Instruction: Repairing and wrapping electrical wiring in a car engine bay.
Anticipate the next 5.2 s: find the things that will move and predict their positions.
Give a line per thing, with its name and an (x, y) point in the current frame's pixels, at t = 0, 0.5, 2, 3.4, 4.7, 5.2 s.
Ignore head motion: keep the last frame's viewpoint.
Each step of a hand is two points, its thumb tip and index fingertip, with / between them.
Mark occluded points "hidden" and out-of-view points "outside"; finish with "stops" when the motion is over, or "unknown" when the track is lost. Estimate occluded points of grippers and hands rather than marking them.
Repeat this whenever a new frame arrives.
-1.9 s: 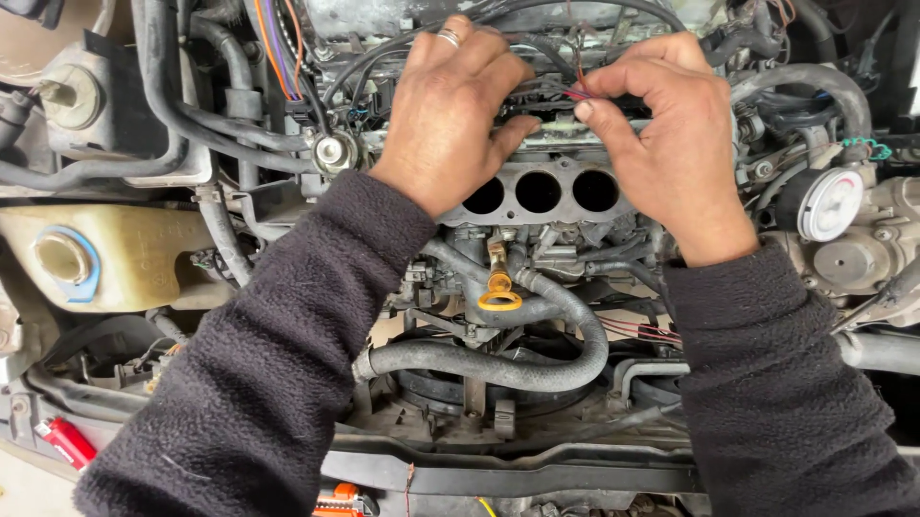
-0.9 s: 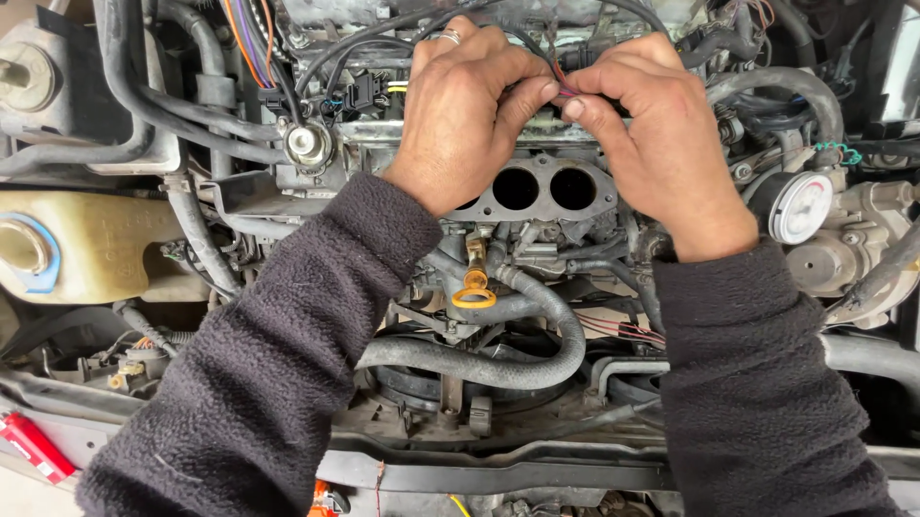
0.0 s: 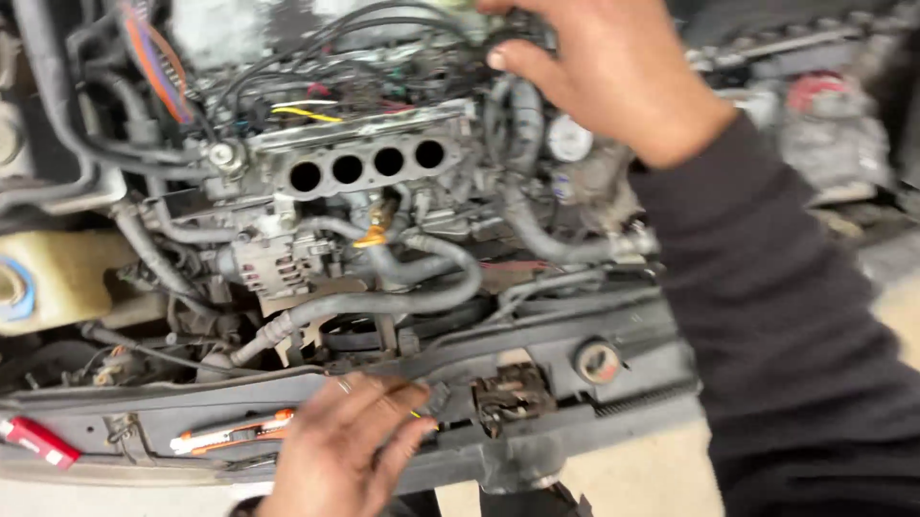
roll of black electrical tape: (597, 360) (648, 385) (594, 428) (453, 354) (452, 70) (456, 79)
black wiring harness with red and brown wires: (395, 106) (395, 106) (395, 106) (395, 106) (489, 105) (479, 105)
left hand: (431, 426)/(422, 396) outside/(557, 493) outside/(586, 463) (493, 389)/(460, 303) (477, 103)/(448, 34) (469, 112)/(450, 30)

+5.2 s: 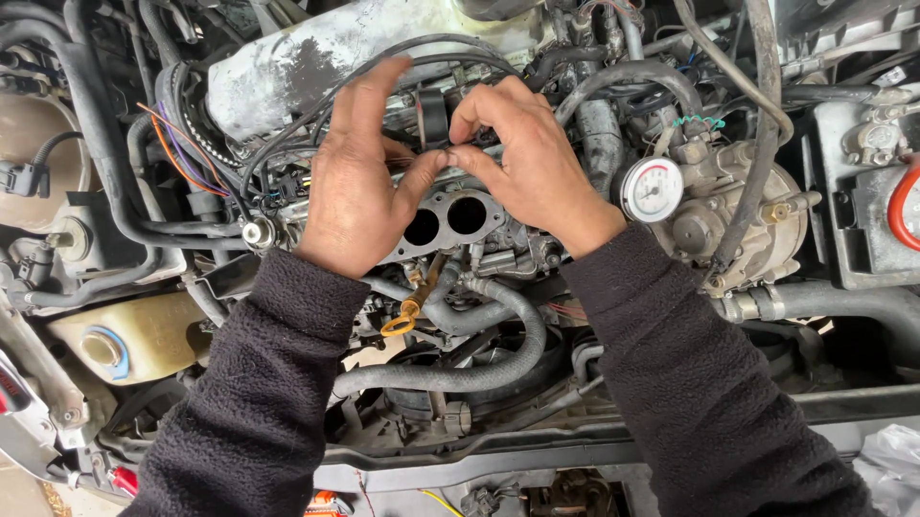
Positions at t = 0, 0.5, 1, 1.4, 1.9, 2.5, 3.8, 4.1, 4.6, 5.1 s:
roll of black electrical tape: (431, 118) (437, 148) (442, 177) (447, 200) (417, 117) (423, 123) (442, 176) stops
black wiring harness with red and brown wires: (451, 149) (443, 149) (438, 147) (452, 154) (437, 160) (435, 151) (429, 156) (435, 152) (431, 149) (426, 151)
left hand: (444, 158)/(401, 69) (431, 160)/(427, 149) (422, 154)/(426, 128) (431, 183)/(448, 154) (394, 119)/(400, 96) (417, 115)/(407, 98) (418, 118)/(412, 123) (437, 111)/(426, 104) (392, 158)/(395, 135) (372, 161)/(376, 139)
right hand: (448, 159)/(464, 136) (452, 152)/(452, 140) (455, 150)/(459, 139) (458, 151)/(455, 144) (453, 170)/(454, 149) (456, 160)/(441, 121) (464, 159)/(450, 141) stops

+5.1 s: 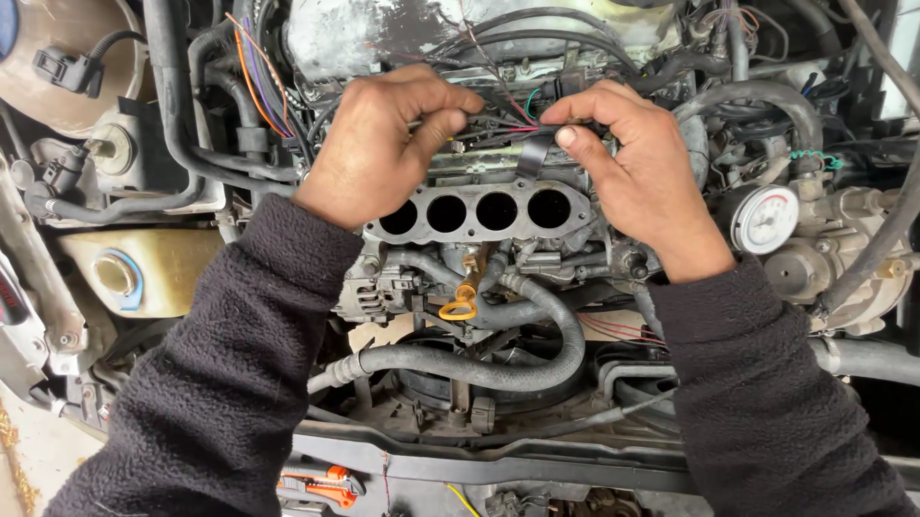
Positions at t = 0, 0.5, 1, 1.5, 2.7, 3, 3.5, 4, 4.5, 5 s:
roll of black electrical tape: (533, 155) (531, 157) (521, 166) (509, 178) (484, 107) (485, 106) (491, 131) (521, 153) (520, 133) (503, 116)
black wiring harness with red and brown wires: (526, 128) (521, 126) (520, 128) (517, 124) (531, 107) (534, 103) (536, 103) (537, 109) (529, 101) (543, 94)
left hand: (464, 127)/(475, 105) (486, 125)/(488, 107) (541, 178)/(515, 165) (529, 200)/(501, 173) (492, 150)/(485, 115) (494, 146)/(485, 115) (505, 175)/(488, 145) (493, 200)/(494, 161) (504, 181)/(500, 142) (504, 161)/(486, 131)
right hand: (560, 136)/(552, 122) (557, 134)/(547, 120) (553, 131)/(545, 117) (533, 132)/(525, 117) (531, 115)/(518, 119) (536, 110)/(521, 113) (538, 108)/(527, 109) (554, 117)/(530, 115) (539, 119)/(527, 126) (541, 109)/(517, 106)

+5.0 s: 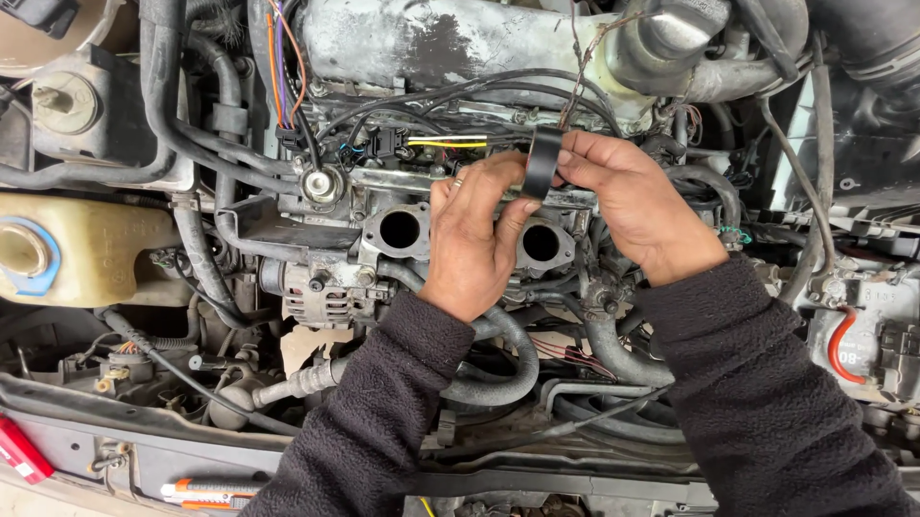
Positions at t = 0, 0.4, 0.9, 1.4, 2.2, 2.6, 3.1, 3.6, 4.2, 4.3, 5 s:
roll of black electrical tape: (540, 162) (549, 149) (531, 207) (539, 200) (526, 236) (516, 228) (520, 216) stops
black wiring harness with red and brown wires: (562, 146) (575, 156) (540, 158) (544, 160) (541, 161) (549, 170) (548, 156) (544, 168) (530, 168) (526, 166) (486, 134)
left hand: (533, 202)/(526, 174) (541, 188)/(534, 160) (500, 164)/(526, 145) (563, 244)/(526, 228) (539, 280)/(532, 248) (530, 266)/(515, 231) (544, 150)/(543, 150) (536, 144)/(539, 151) (467, 120)/(464, 125) (461, 128)/(458, 127) (241, 87)/(220, 119)
right hand: (559, 159)/(534, 150) (547, 168)/(525, 158) (552, 163)/(534, 164) (558, 161)/(538, 156) (549, 164)/(535, 161) (559, 180)/(550, 156) (550, 169)/(559, 162) (546, 172)/(552, 167) (535, 181)/(545, 175) (535, 182)/(546, 177) (494, 140)/(497, 129)

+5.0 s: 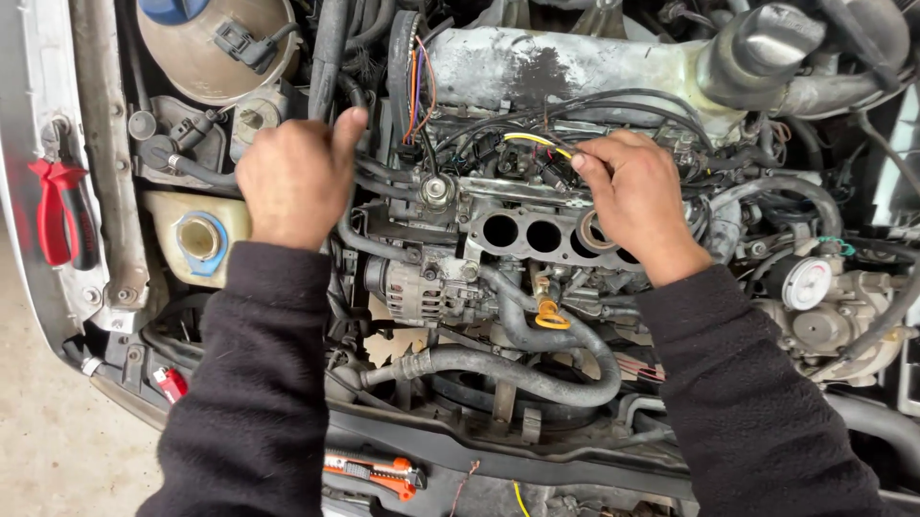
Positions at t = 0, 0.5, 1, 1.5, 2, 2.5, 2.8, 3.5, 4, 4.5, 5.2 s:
black wiring harness with red and brown wires: (571, 155) (547, 152) (544, 149) (548, 154) (588, 178) (617, 183) (608, 174) (586, 152) (572, 161) (580, 136) (714, 184)
bunch of orange and purple wires: (418, 89) (448, 134) (461, 140) (391, 105) (409, 90) (405, 84) (405, 82) (444, 116) (479, 141) (418, 81) (418, 81)
left hand: (373, 115)/(353, 140) (442, 142)/(440, 127) (450, 154)/(451, 138) (402, 125)/(403, 109) (419, 117)/(411, 108) (421, 112)/(414, 108) (419, 117)/(415, 111) (459, 138)/(446, 126) (472, 168)/(478, 136) (549, 150)/(565, 107) (662, 206)/(694, 186)
right hand: (578, 160)/(581, 151) (556, 163)/(557, 142) (553, 167)/(549, 146) (555, 154)/(555, 141) (575, 190)/(583, 134) (643, 192)/(645, 145) (617, 188)/(622, 164) (595, 158)/(595, 148) (585, 163)/(582, 154) (583, 145)/(583, 133) (736, 184)/(748, 165)

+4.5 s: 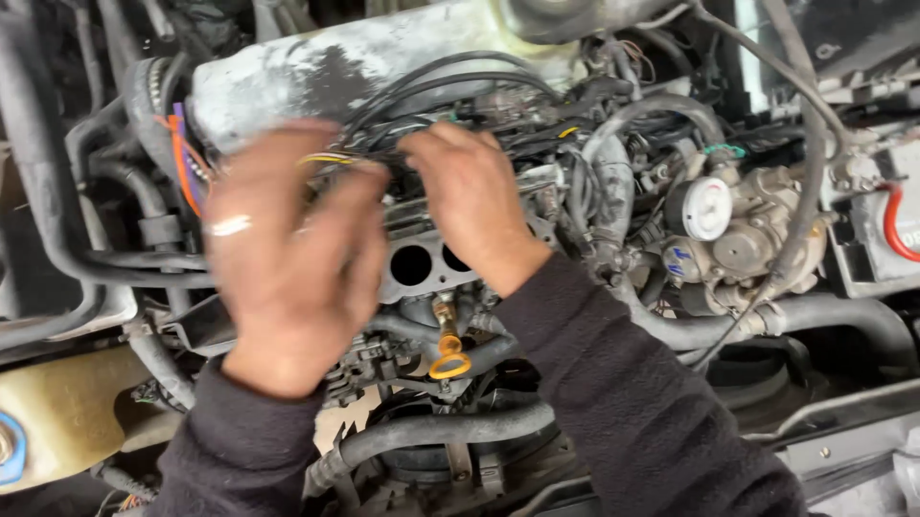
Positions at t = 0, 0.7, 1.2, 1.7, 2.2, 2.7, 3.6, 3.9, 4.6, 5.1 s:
black wiring harness with red and brown wires: (407, 151) (567, 150) (560, 150) (556, 155) (558, 156) (571, 154) (539, 153) (529, 140) (536, 132) (535, 140)
left hand: (354, 192)/(324, 145) (528, 191)/(548, 159) (521, 194)/(550, 165) (507, 195)/(525, 168) (491, 200)/(517, 170) (484, 196)/(528, 167) (512, 195)/(537, 171) (520, 184)/(540, 160) (533, 171)/(557, 143) (520, 179)/(558, 146)
right hand: (418, 158)/(412, 145) (591, 139)/(594, 115) (592, 157)/(583, 147) (598, 167)/(578, 158) (651, 131)/(634, 123) (726, 110)/(716, 90) (596, 171)/(593, 162) (600, 140)/(596, 131) (611, 116)/(613, 108) (604, 127)/(605, 119)

